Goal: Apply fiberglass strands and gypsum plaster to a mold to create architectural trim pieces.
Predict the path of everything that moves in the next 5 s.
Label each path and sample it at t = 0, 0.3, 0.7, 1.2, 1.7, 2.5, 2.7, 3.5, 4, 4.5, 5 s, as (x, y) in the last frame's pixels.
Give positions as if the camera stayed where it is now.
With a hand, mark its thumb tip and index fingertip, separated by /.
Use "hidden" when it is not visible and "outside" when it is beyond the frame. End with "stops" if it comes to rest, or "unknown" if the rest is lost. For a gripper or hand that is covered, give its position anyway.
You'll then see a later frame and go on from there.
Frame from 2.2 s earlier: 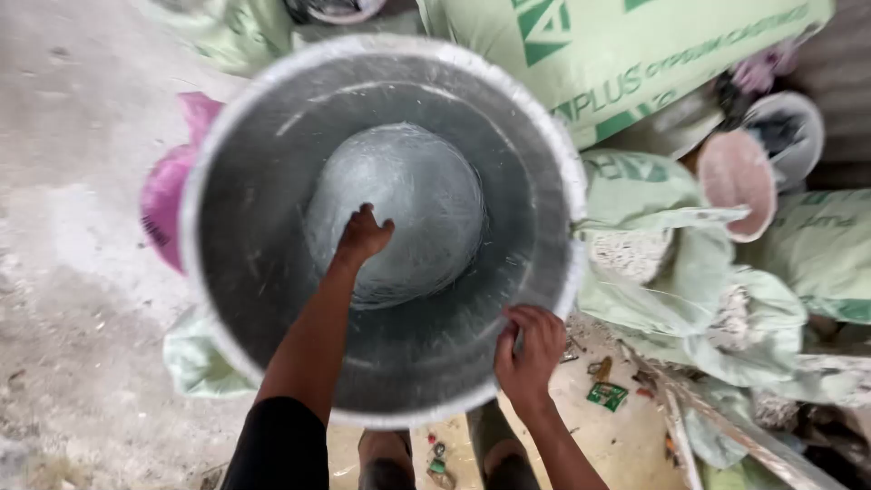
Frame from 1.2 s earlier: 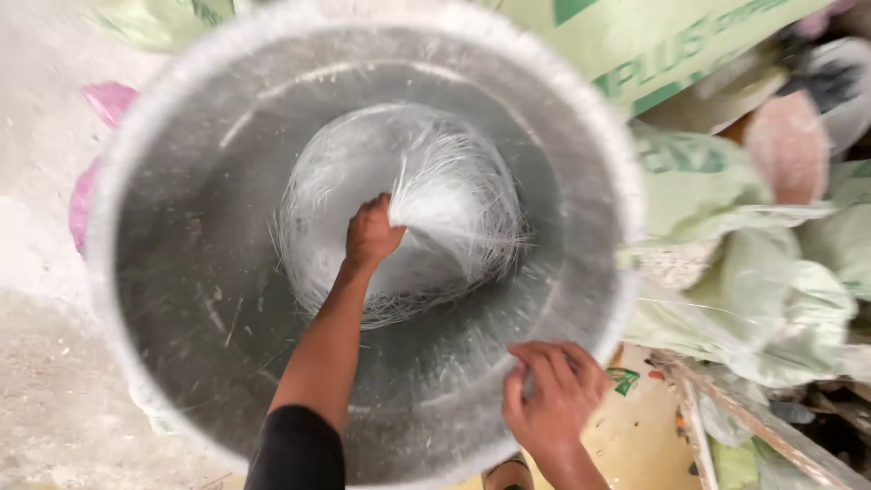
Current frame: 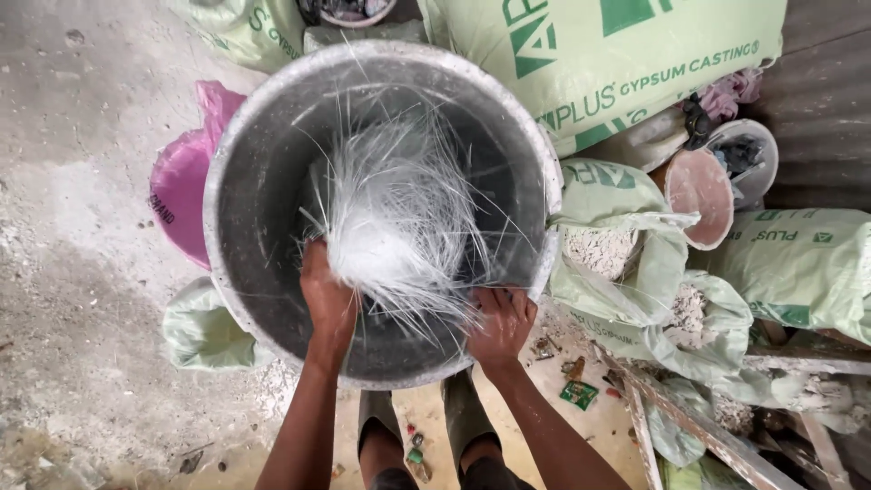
bundle of white fiberglass strands: (388, 231) (379, 242) (388, 234) (393, 256) (381, 274) (385, 284) (396, 279) (374, 288) (389, 274) (405, 213) (401, 193)
left hand: (353, 253)/(341, 237) (343, 257)/(317, 228) (321, 249)/(326, 224) (340, 260)/(344, 254) (300, 273)/(313, 230) (355, 257)/(346, 223) (358, 250)/(362, 214) (379, 265)/(350, 202) (358, 241)/(357, 181) (410, 216)/(382, 175) (415, 218)/(414, 205)

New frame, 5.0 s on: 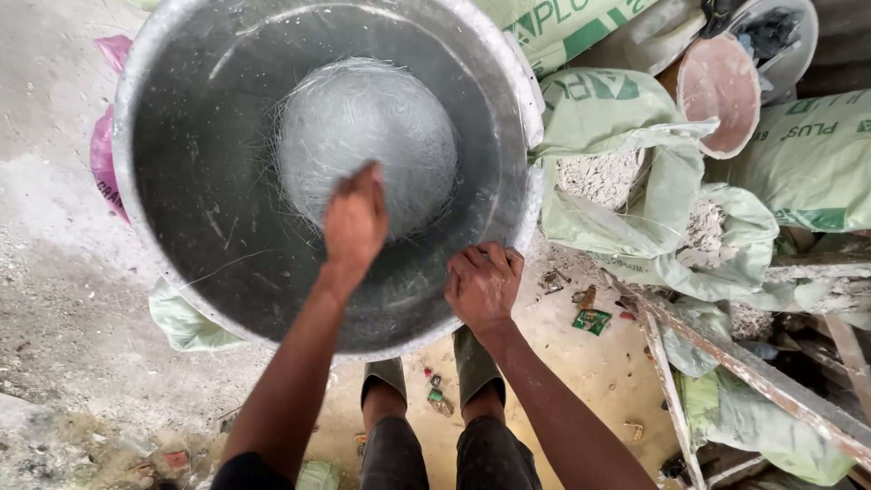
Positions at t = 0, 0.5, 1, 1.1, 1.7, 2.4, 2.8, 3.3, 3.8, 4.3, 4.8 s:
bundle of white fiberglass strands: (365, 150) (365, 150) (382, 154) (386, 148) (355, 149) (325, 193) (297, 222) (310, 181) (365, 157) (372, 161) (351, 150)
left hand: (376, 181)/(375, 165) (404, 173)/(353, 136) (360, 165)/(361, 138) (363, 166)/(365, 133) (349, 217)/(338, 157) (337, 232)/(316, 184) (326, 278)/(259, 204) (323, 227)/(230, 178) (365, 154)/(325, 131) (364, 176)/(363, 165) (343, 191)/(349, 160)
right hand: (457, 271)/(454, 272) (472, 288)/(466, 285) (471, 282)/(461, 283) (471, 277)/(459, 278) (458, 271)/(454, 274) (455, 269)/(451, 274) (454, 264)/(449, 270) (453, 269)/(450, 276) (460, 272)/(452, 273) (487, 298)/(476, 298) (454, 280)/(443, 278)

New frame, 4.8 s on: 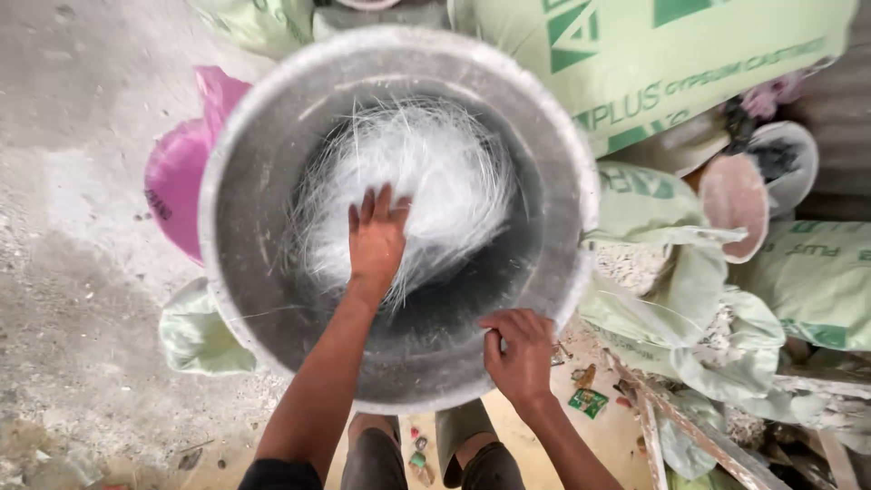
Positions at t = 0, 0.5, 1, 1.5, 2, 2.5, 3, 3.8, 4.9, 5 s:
bundle of white fiberglass strands: (408, 191) (395, 296) (630, 305) hidden hidden outside outside outside outside outside
left hand: (392, 226)/(405, 199) (419, 271)/(434, 252) unknown
right hand: (494, 330)/(484, 326) (405, 314)/(388, 199) (562, 346)/(586, 254) unknown

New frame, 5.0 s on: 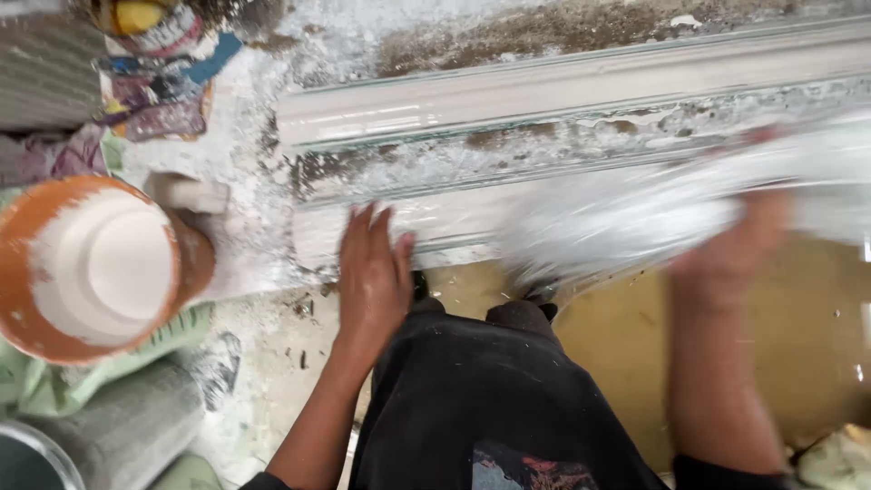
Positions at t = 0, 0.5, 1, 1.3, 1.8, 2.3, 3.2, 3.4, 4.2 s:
bundle of white fiberglass strands: (687, 201) outside outside (796, 169) outside outside outside outside outside
left hand: (407, 238)/(385, 210) (434, 241)/(420, 239) (538, 220)/(531, 225) (599, 224)/(576, 190) (543, 213)/(517, 186) (594, 207)/(576, 215) outside/(833, 149) (846, 204)/(850, 192) (802, 194)/(791, 190)
right hand: (771, 178)/(758, 134) outside outside (866, 141)/(840, 118) outside outside outside outside outside

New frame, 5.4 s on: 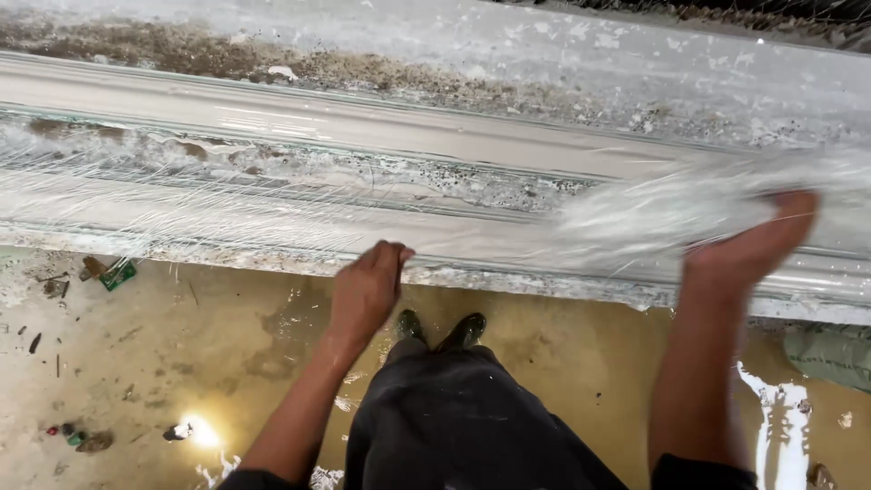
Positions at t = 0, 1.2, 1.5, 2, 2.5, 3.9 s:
bundle of white fiberglass strands: (721, 197) (785, 239) (747, 262) outside outside outside
left hand: (404, 255)/(401, 255) (483, 261)/(485, 257) (601, 273)/(593, 248) (544, 258)/(524, 247) (587, 268)/(589, 259) (729, 260)/(704, 241)
right hand: (781, 209)/(762, 194) outside (786, 254)/(776, 246) outside outside outside

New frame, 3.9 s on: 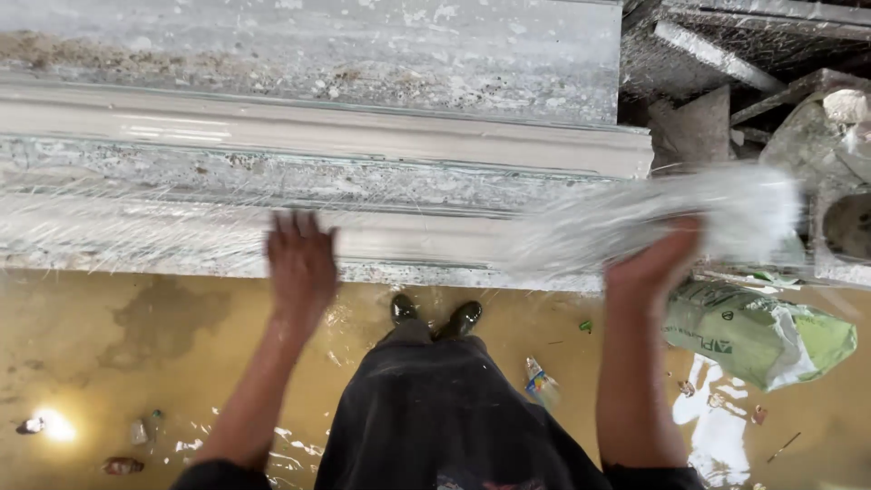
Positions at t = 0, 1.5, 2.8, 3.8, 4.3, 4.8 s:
bundle of white fiberglass strands: (653, 220) (698, 249) outside outside (788, 273) outside
left hand: (334, 228)/(308, 210) (476, 278)/(480, 274) (595, 273)/(596, 271) (609, 248)/(600, 246) (686, 259)/(677, 232) (589, 240)/(583, 222)
right hand: (716, 214)/(683, 203) (726, 245)/(721, 210) outside outside (843, 281)/(824, 252) outside

